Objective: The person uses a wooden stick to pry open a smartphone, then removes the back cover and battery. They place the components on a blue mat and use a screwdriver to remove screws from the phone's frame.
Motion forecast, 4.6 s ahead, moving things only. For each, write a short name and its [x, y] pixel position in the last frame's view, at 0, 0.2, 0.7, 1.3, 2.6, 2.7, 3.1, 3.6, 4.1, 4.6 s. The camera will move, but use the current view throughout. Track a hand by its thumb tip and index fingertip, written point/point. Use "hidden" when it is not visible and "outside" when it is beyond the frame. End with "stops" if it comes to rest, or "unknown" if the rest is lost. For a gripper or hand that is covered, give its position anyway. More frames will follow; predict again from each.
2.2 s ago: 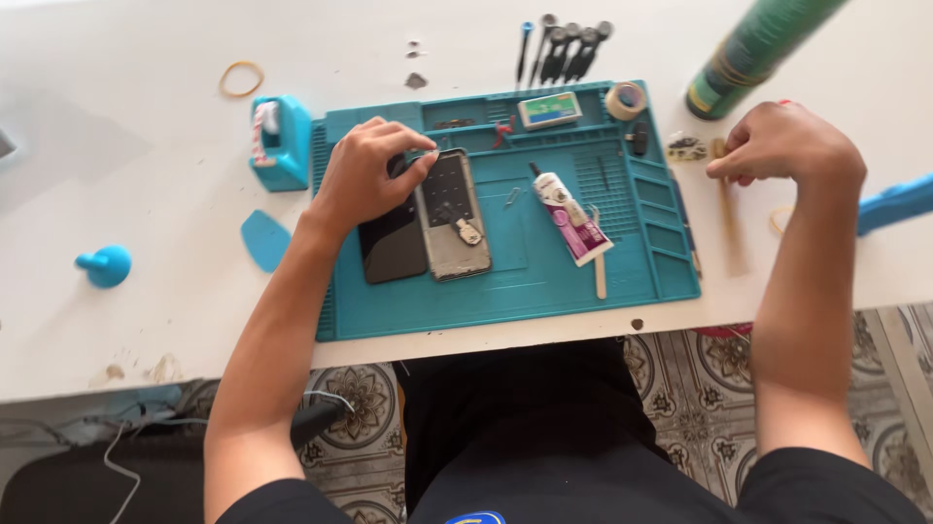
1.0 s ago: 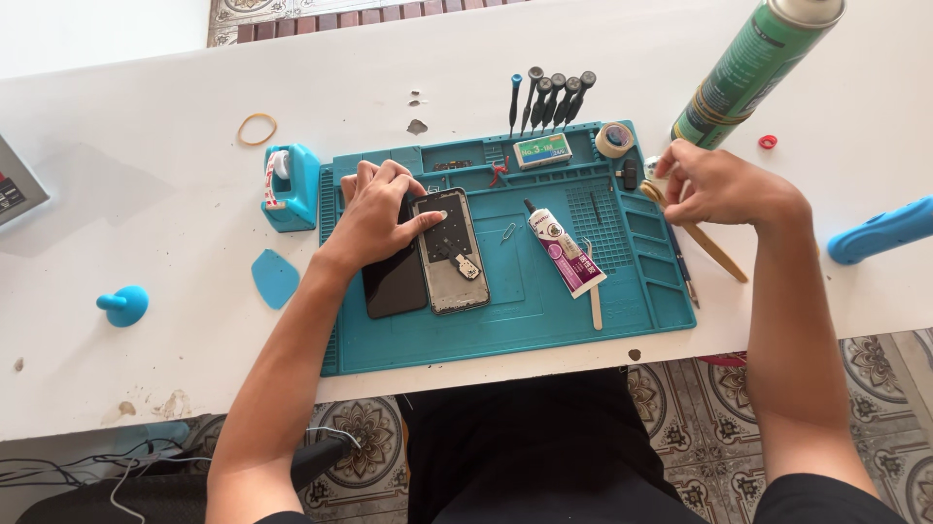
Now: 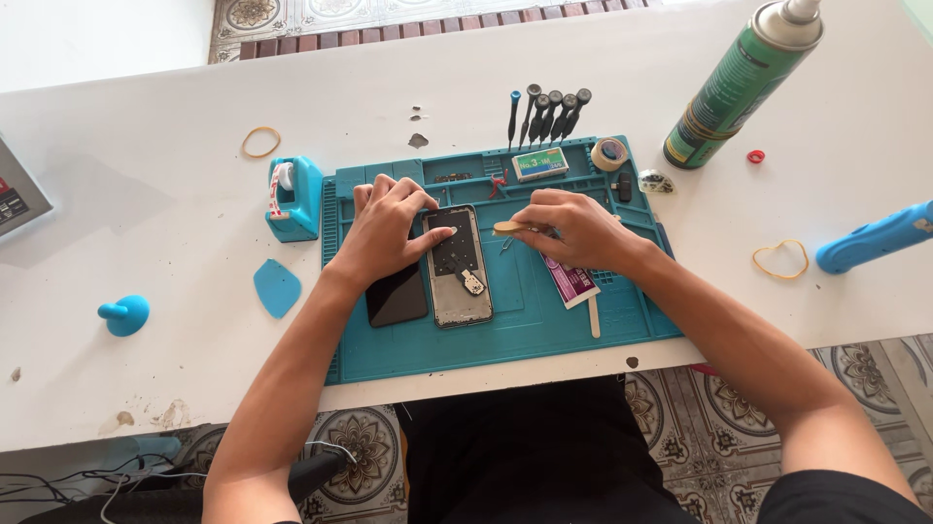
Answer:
bamboo toothbrush: [536, 229] [536, 233] [540, 229] [543, 228] [548, 228] [548, 227] [549, 227] [539, 228] [528, 288] [536, 304]
small black and silver speaker module: [469, 279] [469, 279] [469, 279] [469, 279] [469, 279] [469, 279] [469, 279] [469, 279] [487, 294] [494, 311]
left hand: [453, 239]/[431, 212] [460, 244]/[438, 217] [463, 245]/[442, 218] [465, 245]/[443, 218] [468, 246]/[446, 218] [468, 246]/[446, 218] [469, 246]/[446, 218] [467, 244]/[447, 216] [468, 241]/[450, 218] [468, 210]/[451, 202]
right hand: [519, 237]/[513, 226] [517, 246]/[515, 233] [519, 245]/[521, 234] [523, 243]/[524, 233] [523, 243]/[528, 235] [524, 245]/[529, 235] [525, 244]/[529, 235] [509, 271]/[504, 235] [502, 343]/[487, 288] [499, 346]/[504, 306]

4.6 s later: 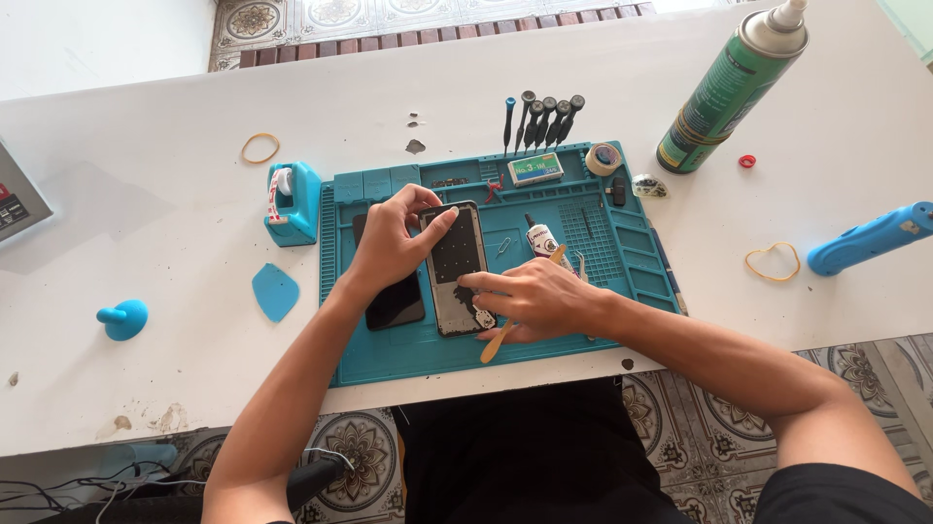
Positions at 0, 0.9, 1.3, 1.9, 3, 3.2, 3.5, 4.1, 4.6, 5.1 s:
bamboo toothbrush: [522, 306] [526, 285] [527, 264] [537, 215] [549, 231] [550, 176] [537, 258] [540, 272] [541, 259] [543, 255]
opened smartphone body with battery: [458, 269] [468, 253] [466, 243] [462, 246] [468, 246] [467, 245] [467, 249] [476, 248] stops
small black and silver speaker module: [480, 311] [491, 284] [512, 279] [543, 272] stops
left hand: [455, 212]/[440, 205] [471, 235]/[464, 201] [468, 222]/[461, 196] [464, 227]/[455, 200] [470, 227]/[458, 184] [467, 227]/[454, 188] [467, 227]/[455, 188] [477, 226]/[467, 190] stops
right hand: [485, 347]/[491, 307] [490, 318]/[474, 271] [496, 279]/[479, 238] [526, 226]/[521, 209] [556, 238]/[550, 229] [556, 183]/[548, 170] [546, 264]/[527, 255] [551, 277]/[533, 270] [541, 264]/[530, 262] [544, 264]/[530, 253]

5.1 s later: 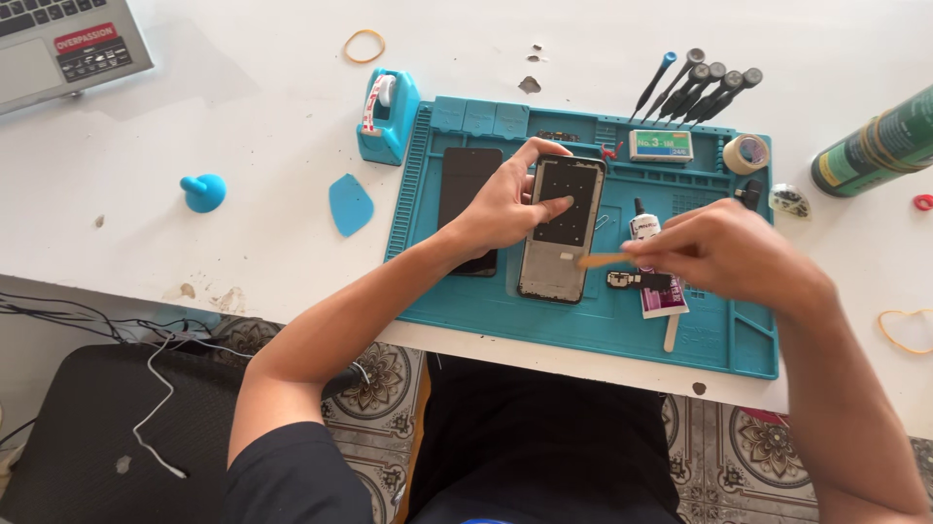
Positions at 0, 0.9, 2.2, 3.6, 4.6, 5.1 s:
bamboo toothbrush: [639, 256] [645, 237] [628, 260] [612, 249] [571, 229] [645, 180]
opened smartphone body with battery: [561, 229] [564, 228] [581, 208] [497, 205] [528, 190] [465, 156]
left hand: [568, 206]/[567, 159] [572, 205]/[571, 161] [585, 193]/[590, 186] [489, 146]/[509, 186] [449, 135]/[549, 125] [432, 128]/[466, 108]
right hand: [636, 267]/[623, 249] [644, 247]/[635, 240] [620, 272]/[644, 265] [592, 268]/[603, 242] [532, 248]/[573, 200] [651, 186]/[651, 175]

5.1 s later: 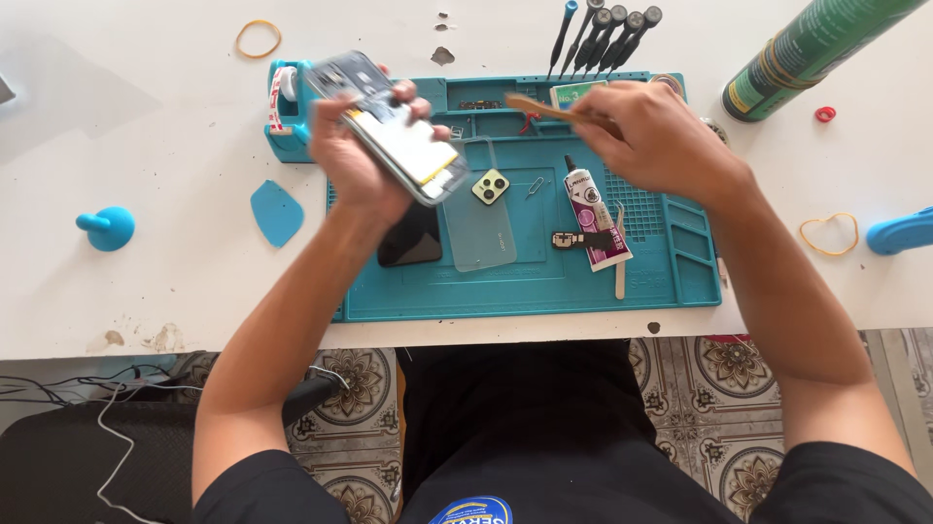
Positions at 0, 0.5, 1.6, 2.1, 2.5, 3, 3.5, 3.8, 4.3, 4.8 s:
bamboo toothbrush: [569, 116] [616, 167] stops
opened smartphone body with battery: [388, 127] [308, 100] [318, 94] [308, 92] [313, 97] [314, 98] [323, 100] stops
square camera lens cover: [490, 185] [490, 185] [490, 185] [490, 185] [490, 185] [465, 179] [461, 159] [454, 149] [462, 177] [466, 155]
black phone screen panel: [408, 226] [408, 226] [409, 191] [383, 194] stops
translucent phone back cover: [478, 208] [478, 208] [471, 200] [447, 200] stops
left hand: [345, 100]/[378, 75] [250, 63]/[302, 32] [259, 54]/[304, 49] [241, 48]/[293, 52] [260, 56]/[302, 56] [268, 57]/[311, 40] [282, 57]/[320, 31] [287, 57]/[322, 32] stops
right hand: [579, 127]/[578, 117] [519, 258]/[489, 174] [454, 260]/[419, 149] [440, 260]/[410, 132] [470, 264]/[449, 148] [491, 196]/[485, 151] [468, 165]/[467, 146] [457, 134]/[457, 133] [466, 201]/[452, 157] [463, 182]/[464, 133]

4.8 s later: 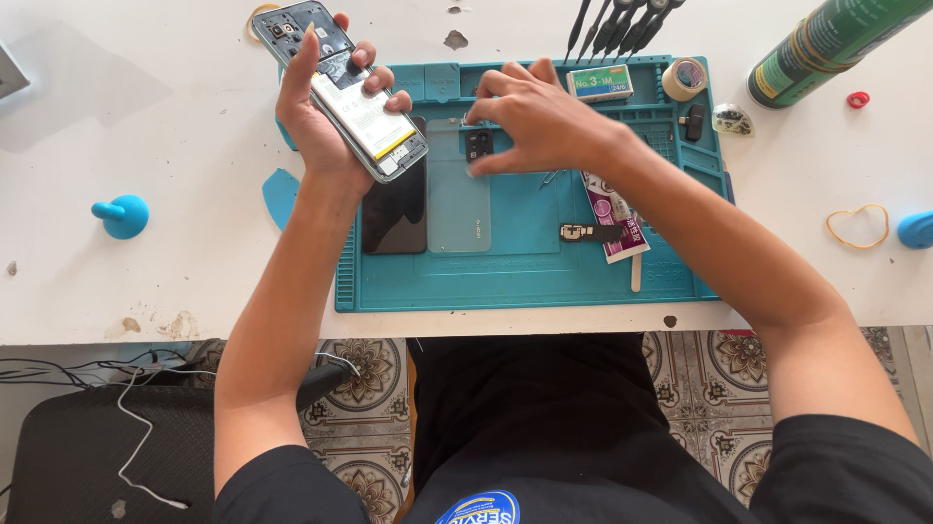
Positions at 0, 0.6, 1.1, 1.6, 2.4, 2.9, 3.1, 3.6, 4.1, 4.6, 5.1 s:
opened smartphone body with battery: [340, 92] [429, 122] [524, 161] [522, 140] [498, 150] [490, 147] [491, 149] [492, 148] [508, 141] [575, 121] [488, 114]
left hand: [303, 45]/[338, 23] [398, 86]/[465, 68] [512, 128]/[508, 107] unknown
right hand: [476, 172]/[477, 122] [494, 159]/[480, 142] [544, 172]/[529, 155] [542, 141]/[528, 131] [513, 147]/[502, 138] [504, 146]/[493, 138] [505, 145]/[493, 137] [507, 146]/[497, 139] [525, 142]/[513, 131] [601, 110]/[578, 112] [637, 143]/[655, 166]

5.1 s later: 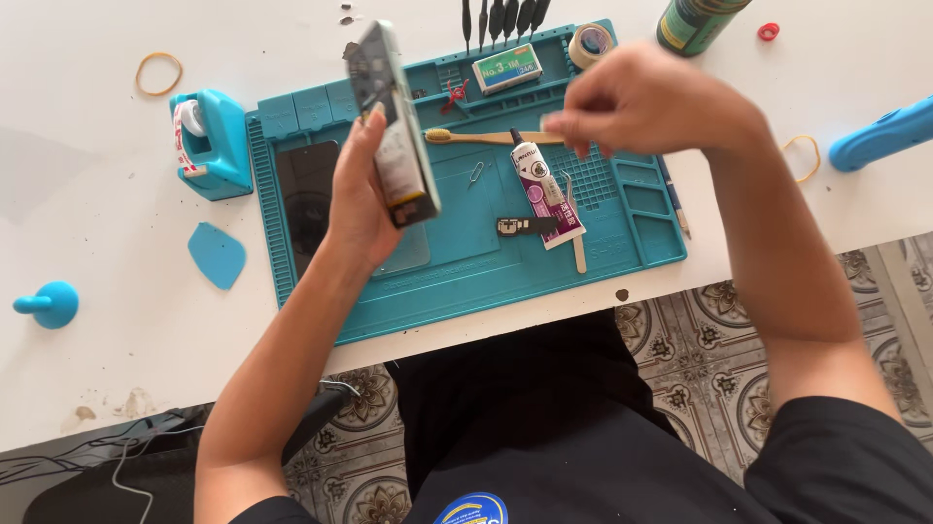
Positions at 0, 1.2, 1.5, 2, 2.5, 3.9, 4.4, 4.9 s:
opened smartphone body with battery: [394, 125] [310, 107] [325, 102] [277, 79] [322, 100] [398, 147] [399, 153] [392, 160]
black precision screwdriver: [539, 13] [539, 13] [539, 13] outside outside [552, 15] [582, 90] [528, 120]
black precision screwdriver: [525, 17] [525, 17] [525, 17] [525, 17] [525, 17] outside outside [558, 21]
left hand: [376, 116]/[399, 116] [258, 89]/[333, 113] [286, 87]/[339, 103] [267, 75]/[287, 61] [313, 88]/[339, 71] [417, 146]/[433, 127] [415, 150]/[434, 135] [399, 147]/[417, 133]
right hand: [548, 127]/[575, 144] [692, 151]/[698, 135] [617, 44]/outside [545, 14]/outside [533, 5]/outside outside outside outside/[537, 10]

